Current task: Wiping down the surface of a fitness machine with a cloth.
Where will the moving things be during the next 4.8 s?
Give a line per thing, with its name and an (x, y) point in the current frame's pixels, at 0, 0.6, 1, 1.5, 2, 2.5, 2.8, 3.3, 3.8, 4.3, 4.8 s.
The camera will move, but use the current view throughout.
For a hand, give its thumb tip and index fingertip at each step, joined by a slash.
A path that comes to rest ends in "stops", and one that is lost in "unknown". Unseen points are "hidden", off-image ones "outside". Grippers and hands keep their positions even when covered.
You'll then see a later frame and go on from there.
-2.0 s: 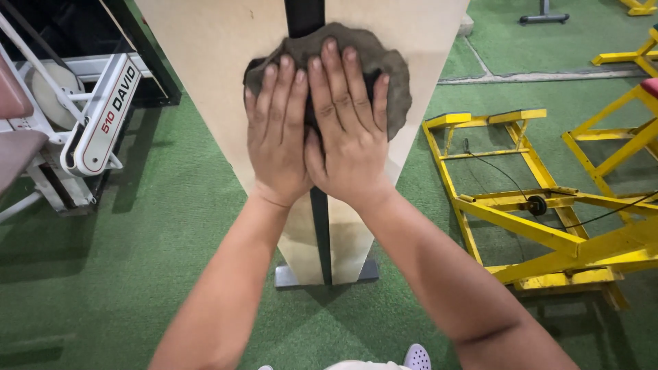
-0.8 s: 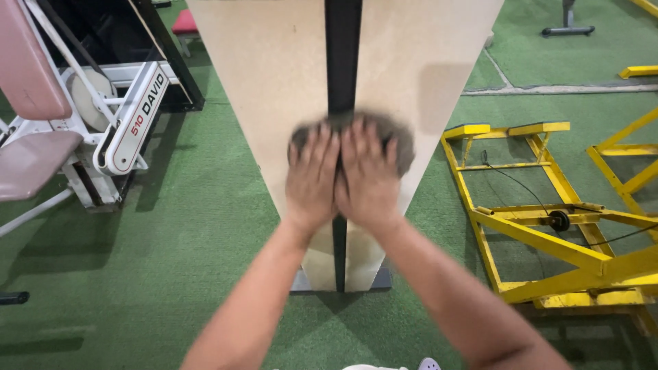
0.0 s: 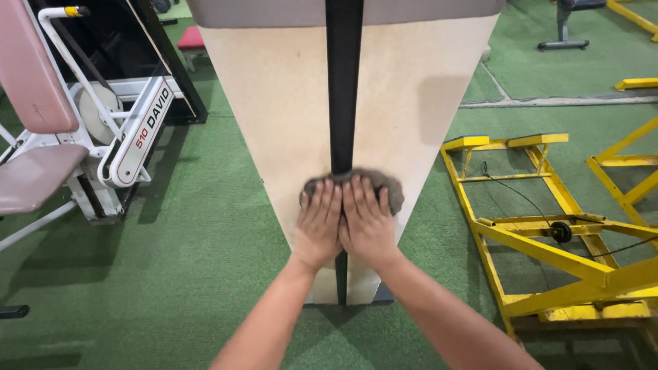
dark gray cloth: (352, 193) (353, 201) (350, 128) (348, 192) (353, 154) (346, 178) (350, 138) (350, 207) (351, 148) (348, 180) (350, 189)
left hand: (340, 213)/(342, 183) (341, 225)/(341, 196) (336, 162)/(334, 123) (337, 213)/(336, 182) (342, 185)/(339, 149) (335, 205)/(335, 171) (336, 169)/(333, 130) (337, 231)/(338, 198) (338, 180)/(334, 144) (336, 204)/(334, 171) (339, 208)/(335, 181)
right hand: (341, 213)/(343, 180) (340, 224)/(343, 193) (335, 161)/(341, 116) (337, 213)/(339, 180) (339, 187)/(344, 145) (333, 205)/(339, 168) (333, 169)/(338, 124) (337, 230)/(339, 196) (336, 180)/(340, 139) (337, 207)/(339, 169) (339, 209)/(337, 179)

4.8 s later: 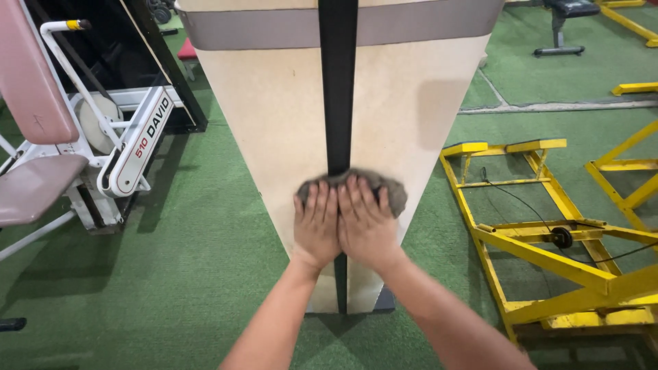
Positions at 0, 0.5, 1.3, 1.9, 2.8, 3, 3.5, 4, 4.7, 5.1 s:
dark gray cloth: (352, 193) (354, 115) (355, 226) (347, 227) (354, 176) (353, 200) (344, 62) (350, 211) (357, 100) (361, 195)
left hand: (340, 212)/(337, 185) (339, 149)/(332, 107) (345, 242)/(344, 222) (339, 251)/(335, 223) (345, 210)/(335, 172) (343, 227)/(333, 194) (330, 112)/(306, 45) (340, 231)/(333, 204) (343, 146)/(319, 99) (349, 221)/(341, 192)
right hand: (340, 213)/(339, 183) (335, 153)/(341, 103) (346, 243)/(345, 219) (342, 248)/(337, 221) (341, 204)/(333, 166) (342, 221)/(331, 192) (322, 110)/(311, 25) (337, 231)/(336, 197) (336, 147)/(322, 82) (346, 218)/(338, 184)

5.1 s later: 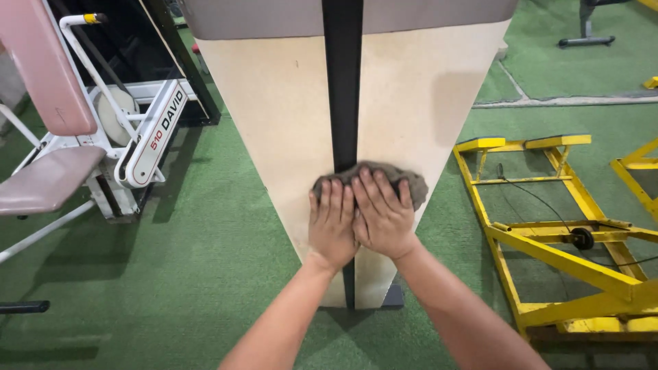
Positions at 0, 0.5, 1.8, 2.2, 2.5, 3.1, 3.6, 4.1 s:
dark gray cloth: (370, 187) (414, 83) (465, 70) (459, 68) (457, 48) (445, 38) (443, 48) (431, 46)
left hand: (358, 213)/(351, 184) (404, 129)/(391, 85) (448, 122)/(422, 78) (443, 119)/(416, 76) (455, 101)/(438, 52) (454, 85)/(446, 48) (484, 66)/(464, 27) (453, 62)/(440, 17)
right hand: (355, 209)/(349, 176) (402, 122)/(397, 73) (475, 111)/(459, 58) (473, 106)/(453, 58) (473, 101)/(452, 51) (481, 82)/(457, 37) (463, 79)/(436, 31) (440, 72)/(420, 30)

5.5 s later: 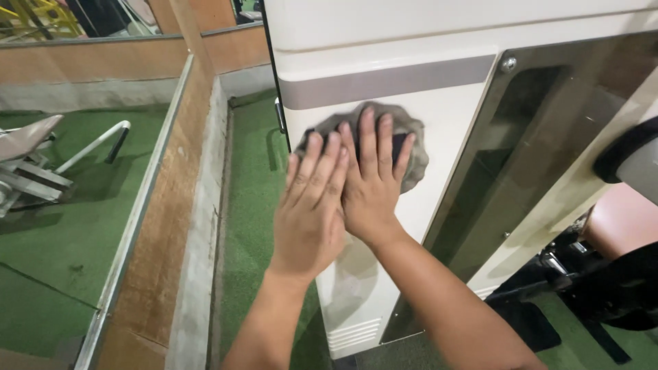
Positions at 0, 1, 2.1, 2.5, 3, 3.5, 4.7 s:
dark gray cloth: (364, 147) (381, 90) (412, 96) (381, 102) (399, 99) (412, 95) (393, 104)
left hand: (340, 191)/(349, 151) (327, 138)/(337, 105) (350, 121)/(331, 61) (356, 122)/(337, 58) (354, 122)/(335, 60) (357, 124)/(335, 55) (365, 125)/(343, 56)
right hand: (335, 163)/(346, 122) (351, 94)/(364, 54) (384, 95)/(419, 52) (347, 114)/(365, 64) (376, 95)/(405, 57) (388, 88)/(421, 48) (361, 118)/(381, 68)

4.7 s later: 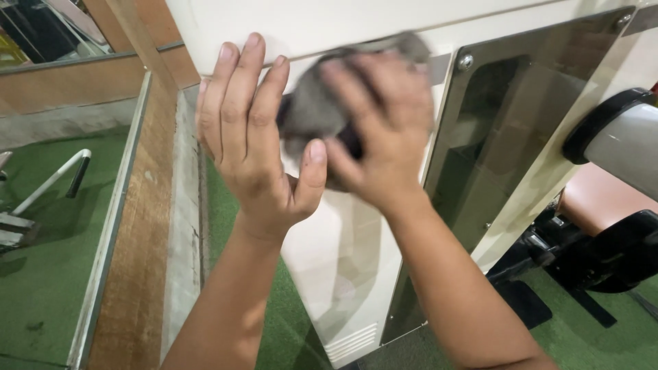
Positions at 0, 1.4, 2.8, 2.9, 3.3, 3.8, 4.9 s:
dark gray cloth: (353, 108) (375, 108) (305, 129) (368, 114) (290, 113) (356, 118) outside
left hand: (321, 138)/(284, 60) (315, 144)/(283, 68) (250, 156)/(229, 91) (250, 154)/(226, 88) (253, 154)/(222, 84) (258, 149)/(218, 69) unknown
right hand: (319, 127)/(333, 70) (336, 116)/(371, 60) (285, 146)/(290, 94) (339, 120)/(358, 76) (270, 139)/(279, 85) (343, 118)/(375, 57) outside

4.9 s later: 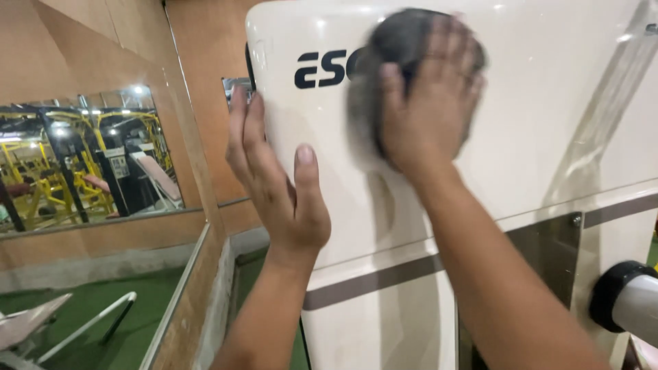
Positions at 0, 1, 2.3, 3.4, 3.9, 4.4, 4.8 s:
dark gray cloth: (411, 87) (524, 55) (495, 61) (614, 77) (639, 153) (641, 58) (650, 126)
left hand: (301, 148)/(261, 95) (356, 149)/(330, 90) (423, 48)/outside (597, 92)/(589, 35) (589, 95)/(587, 38) (594, 99)/(599, 33) (596, 91)/(580, 35)
right hand: (386, 74)/(436, 28) (506, 34)/outside (485, 47)/outside (607, 64)/(640, 14) (651, 128)/outside (646, 33)/outside outside

